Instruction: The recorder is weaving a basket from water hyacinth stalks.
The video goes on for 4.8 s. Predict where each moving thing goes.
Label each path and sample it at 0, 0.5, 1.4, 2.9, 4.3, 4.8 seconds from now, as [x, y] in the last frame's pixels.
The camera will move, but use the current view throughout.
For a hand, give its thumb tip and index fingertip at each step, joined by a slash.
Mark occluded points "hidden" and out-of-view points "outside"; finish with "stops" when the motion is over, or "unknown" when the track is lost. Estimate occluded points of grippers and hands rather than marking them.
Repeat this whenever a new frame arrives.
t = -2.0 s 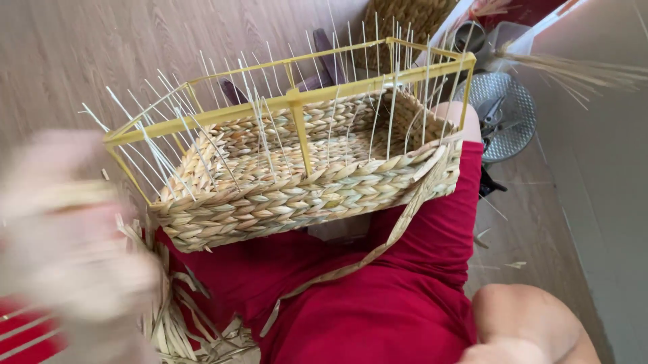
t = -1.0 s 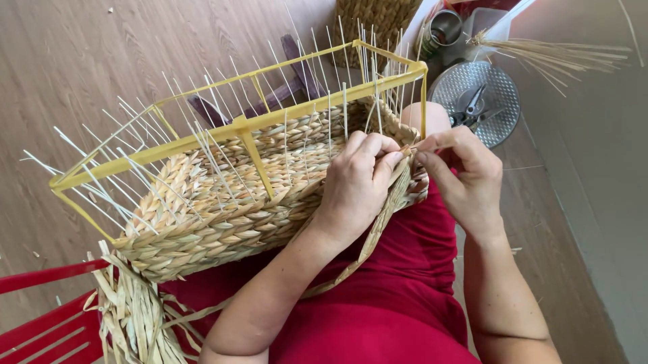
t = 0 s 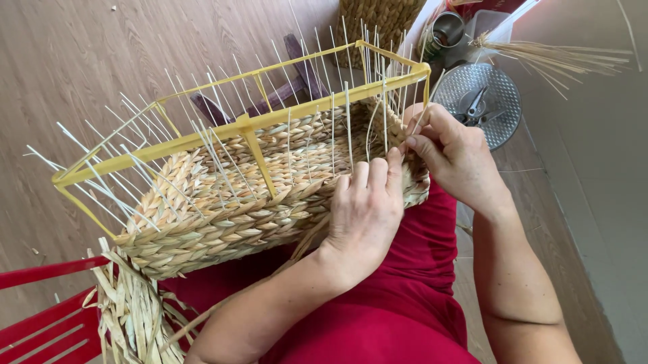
thick golden water hyacinth stalk: [309, 241] [375, 161] [216, 157] [262, 213] [244, 201] [239, 250]
thin grayish water hyacinth stalk: [278, 271] [227, 266] [204, 313] [255, 248] [219, 258] [258, 235]
left hand: [397, 195]/[391, 148] [370, 167]/[362, 155] [390, 147]/[393, 136] [364, 172]/[360, 153] [331, 185]/[319, 162] [338, 192]/[347, 164]
right hand: [412, 135]/[413, 124] [391, 170]/[389, 148] [404, 147]/[403, 138] [405, 141]/[400, 133] [379, 153]/[377, 148] [400, 140]/[396, 134]

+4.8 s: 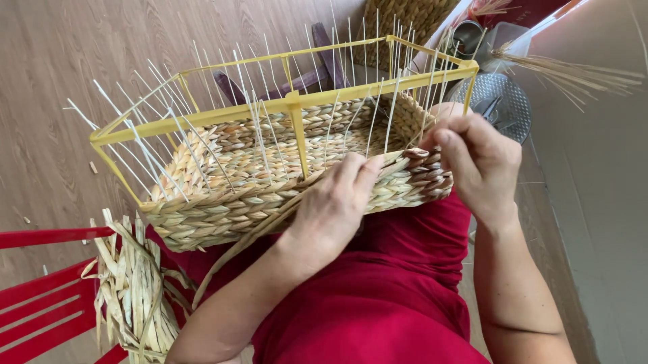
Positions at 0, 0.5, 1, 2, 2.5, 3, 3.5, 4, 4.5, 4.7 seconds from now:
thick golden water hyacinth stalk: [258, 231] [289, 224] [315, 222] [358, 203] [293, 150] [301, 189] [302, 199] [326, 174] [244, 189] [246, 270]
thin grayish water hyacinth stalk: [278, 217] [351, 162] [353, 214] [271, 212] [280, 195] [246, 209] [239, 245] [326, 187] [325, 197] [297, 222]
left hand: [362, 184]/[375, 156] [341, 156]/[370, 148] [396, 150]/[398, 127] [365, 228]/[332, 163] [279, 166]/[267, 152] [376, 154]/[378, 142] [382, 181]/[385, 168] [326, 185]/[309, 176] [318, 214]/[312, 213] [268, 226]/[299, 224]
right hand: [430, 139]/[426, 133] [398, 157]/[404, 147] [413, 151]/[414, 147] [397, 144]/[399, 133] [375, 166]/[381, 155] [394, 154]/[394, 147] [384, 154]/[379, 146] [376, 152]/[385, 150] [367, 185]/[354, 155] [366, 173]/[361, 159]

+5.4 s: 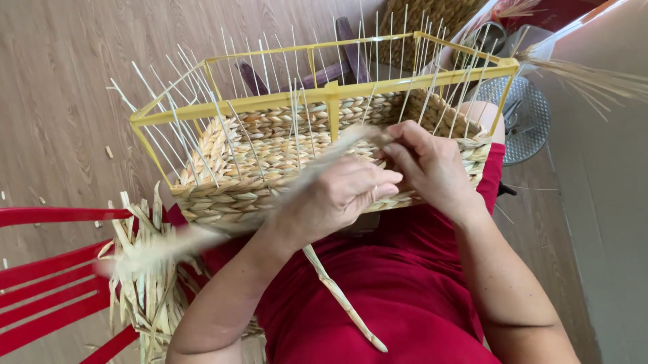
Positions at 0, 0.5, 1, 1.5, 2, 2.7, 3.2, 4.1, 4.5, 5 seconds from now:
thick golden water hyacinth stalk: [324, 278] [312, 258] [321, 278] [283, 220] [379, 208] [292, 189] [304, 186] [335, 192] [295, 213] [295, 213]
thin grayish water hyacinth stalk: [258, 212] [312, 183] [256, 212] [239, 218] [273, 246] [321, 211] [320, 187] [385, 81] [243, 190] [253, 188]
left hand: [391, 192]/[396, 176] [301, 184]/[297, 178] [331, 183]/[330, 173] [311, 158]/[336, 156] [375, 185]/[370, 177] [311, 197]/[288, 182] [305, 203]/[299, 190] [346, 144]/[332, 115] [247, 191]/[245, 187] [202, 197]/[178, 169]
right hand: [388, 149]/[389, 140] [375, 153]/[380, 147] [398, 165]/[387, 155] [365, 164]/[370, 152] [375, 152]/[374, 146] [364, 153]/[369, 144] [346, 187]/[341, 159] [346, 165]/[347, 158] [468, 142]/[461, 131] [495, 126]/[494, 107]

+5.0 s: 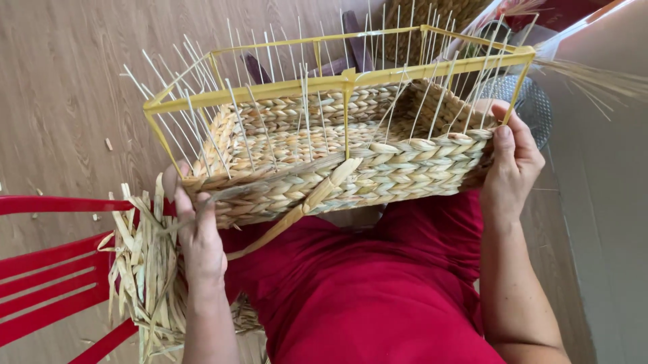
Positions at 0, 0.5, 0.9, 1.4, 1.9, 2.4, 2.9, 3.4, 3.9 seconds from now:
woven basket with yellow frame: [342, 126] [368, 147] [367, 130] stops
thick golden water hyacinth stalk: [302, 209] [330, 226] [368, 175] [280, 184] [289, 243] [192, 206] [249, 208] [234, 221] [304, 263]
thin grayish water hyacinth stalk: [258, 185] [278, 210] [268, 191] [300, 190] [349, 168] [318, 256] [349, 185] [280, 153] [320, 190]
left hand: [207, 194]/[182, 164] [254, 259]/[233, 230] [366, 218]/[357, 163] [292, 209]/[287, 191] [355, 143]/[347, 134] [342, 183]/[338, 174] [323, 196]/[322, 173] [276, 152]/[303, 153] [340, 188]/[341, 176]
right hand: [504, 127]/[503, 108] [533, 115]/[527, 104] [528, 111]/[536, 92] [357, 167]/[356, 150] [374, 150]/[372, 138] [362, 159]/[349, 148] [368, 147]/[365, 132] [347, 159]/[350, 149] [351, 154]/[346, 149]

